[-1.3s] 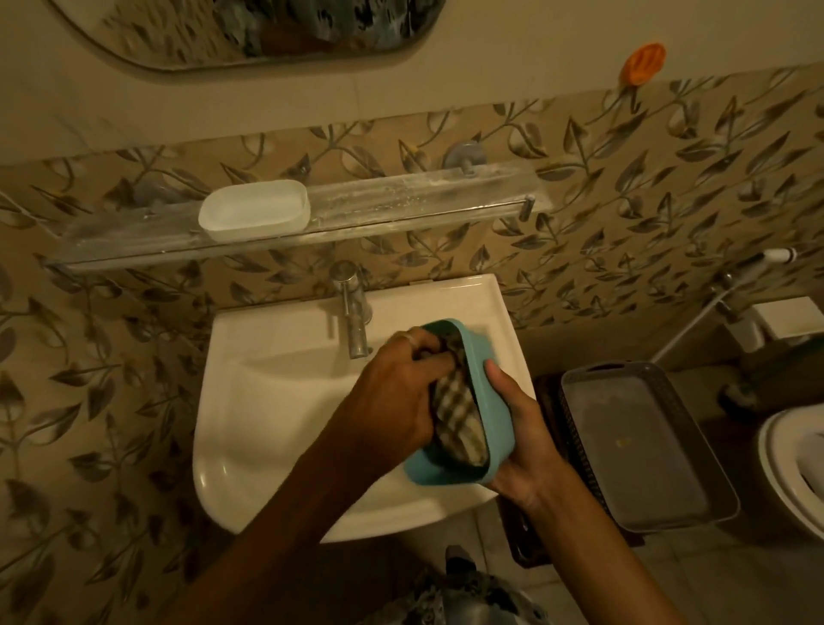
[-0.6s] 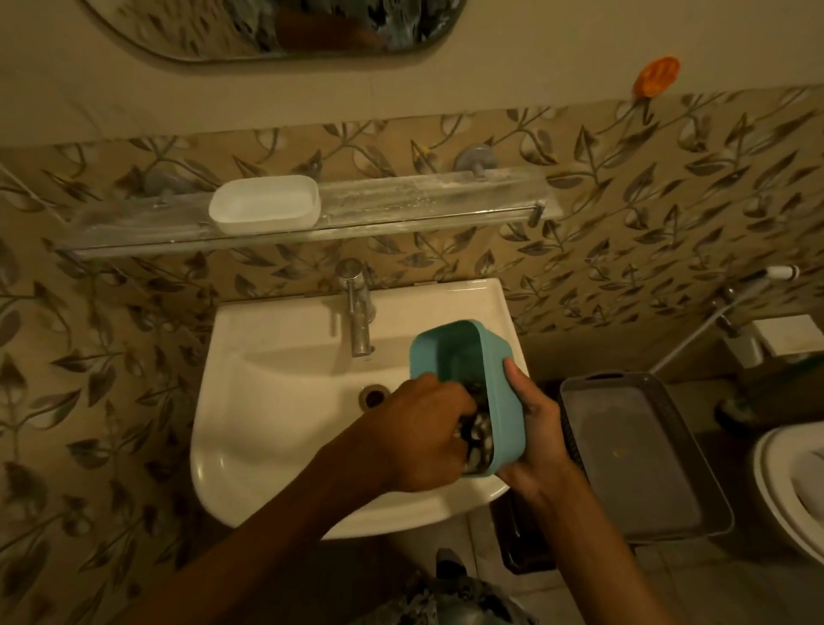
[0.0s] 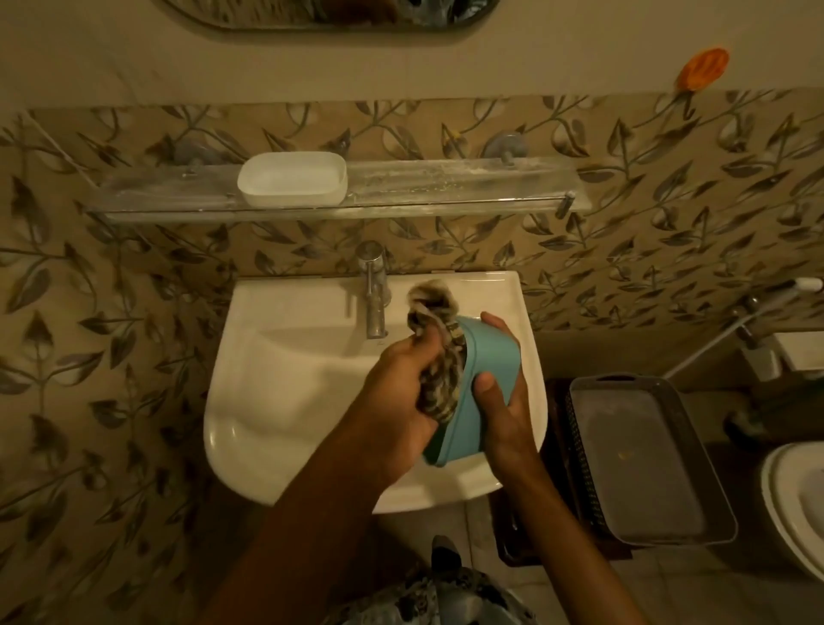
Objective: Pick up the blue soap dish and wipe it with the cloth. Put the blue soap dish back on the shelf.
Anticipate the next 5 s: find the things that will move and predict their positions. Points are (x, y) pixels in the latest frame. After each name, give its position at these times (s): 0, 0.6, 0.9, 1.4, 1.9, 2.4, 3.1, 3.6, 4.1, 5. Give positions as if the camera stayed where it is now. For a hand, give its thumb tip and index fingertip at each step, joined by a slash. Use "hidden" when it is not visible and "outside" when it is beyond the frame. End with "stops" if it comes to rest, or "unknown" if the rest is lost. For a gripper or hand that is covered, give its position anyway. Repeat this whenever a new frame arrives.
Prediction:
blue soap dish: (471, 389) (492, 390) (522, 366) (464, 330) (437, 330) (438, 323) (440, 367) (482, 336) (461, 344) (414, 165)
checkered cloth: (438, 354) (475, 457) (483, 434) (450, 366) (416, 387) (420, 383) (428, 354) (315, 346) (347, 288) (337, 291)
left hand: (442, 327)/(472, 329) (465, 456)/(475, 461) (481, 408)/(514, 381) (470, 394)/(481, 347) (438, 386)/(460, 349) (411, 396)/(429, 358) (449, 336)/(458, 334) (320, 339)/(318, 332) (341, 297)/(333, 278) (386, 190)/(350, 149)
right hand: (474, 363)/(479, 320) (526, 333)/(466, 351) (560, 347)/(540, 297) (512, 331)/(456, 317) (459, 311)/(431, 305) (467, 305)/(436, 300) (457, 335)/(448, 312) (513, 315)/(494, 310) (494, 326)/(474, 315) (445, 193)/(465, 139)

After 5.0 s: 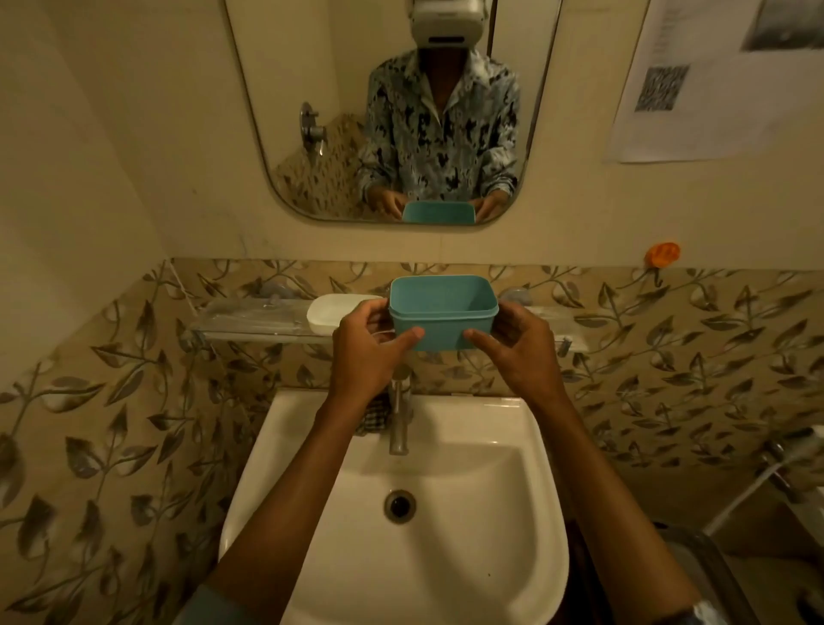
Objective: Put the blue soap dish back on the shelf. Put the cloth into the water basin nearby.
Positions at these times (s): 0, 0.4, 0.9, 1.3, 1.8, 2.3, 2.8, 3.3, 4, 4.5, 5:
blue soap dish: (443, 312) (434, 293) (430, 304) (429, 306) (429, 306) (429, 306) (429, 306) (429, 306) (429, 306) hidden hidden
checkered cloth: (375, 414) (375, 414) (375, 414) (375, 414) (375, 404) (347, 439) (368, 459) (451, 587) (694, 596) (711, 537) outside
left hand: (422, 330)/(397, 299) (413, 306)/(388, 264) (409, 322)/(394, 283) (378, 317)/(372, 295) (387, 430)/(371, 397) (341, 423)/(343, 411) (366, 460)/(372, 422) (429, 527)/(403, 503) (657, 543)/(640, 546) (682, 512)/(675, 520) outside
right hand: (466, 335)/(482, 297) (458, 310)/(469, 285) (454, 326)/(466, 295) (462, 331)/(487, 298) (442, 483)/(446, 463) (398, 462)/(405, 442) (394, 449)/(385, 445) (509, 528)/(501, 490) (758, 567)/(744, 554) (771, 537)/(754, 532) outside

